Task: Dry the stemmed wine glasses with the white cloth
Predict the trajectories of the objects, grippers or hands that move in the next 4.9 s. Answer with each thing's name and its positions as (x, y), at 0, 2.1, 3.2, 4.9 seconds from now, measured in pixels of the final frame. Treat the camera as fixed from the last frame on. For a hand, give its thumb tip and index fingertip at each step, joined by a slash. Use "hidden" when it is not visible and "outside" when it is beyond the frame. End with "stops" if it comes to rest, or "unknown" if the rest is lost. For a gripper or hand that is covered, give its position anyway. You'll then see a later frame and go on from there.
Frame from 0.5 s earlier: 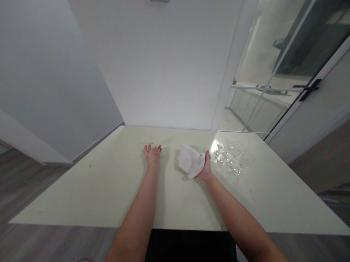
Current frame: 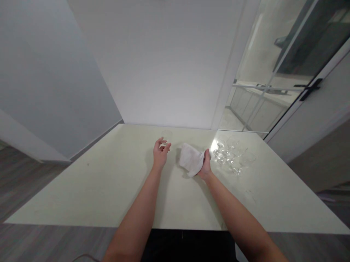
white cloth: (190, 159) (198, 158) stops
clear stemmed wine glass: (165, 143) (186, 167) (191, 159) (190, 157)
left hand: (170, 143)/(164, 138) (191, 155)/(191, 166) (192, 163)/(193, 157) (184, 153)/(183, 157)
right hand: (207, 149)/(190, 150) (193, 156)/(197, 154) (201, 149)/(199, 151) (190, 161)/(191, 153)

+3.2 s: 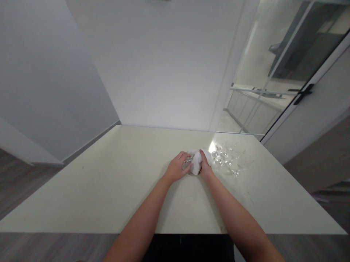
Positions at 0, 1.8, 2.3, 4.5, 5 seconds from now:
clear stemmed wine glass: (190, 162) (189, 159) (190, 156) (180, 153) (181, 153)
left hand: (190, 165)/(192, 159) (182, 155)/(181, 159) (179, 149)/(175, 157) (165, 148)/(164, 155) (166, 147)/(164, 154)
right hand: (200, 151)/(197, 153) (188, 163)/(189, 155) (203, 148)/(198, 149) unknown

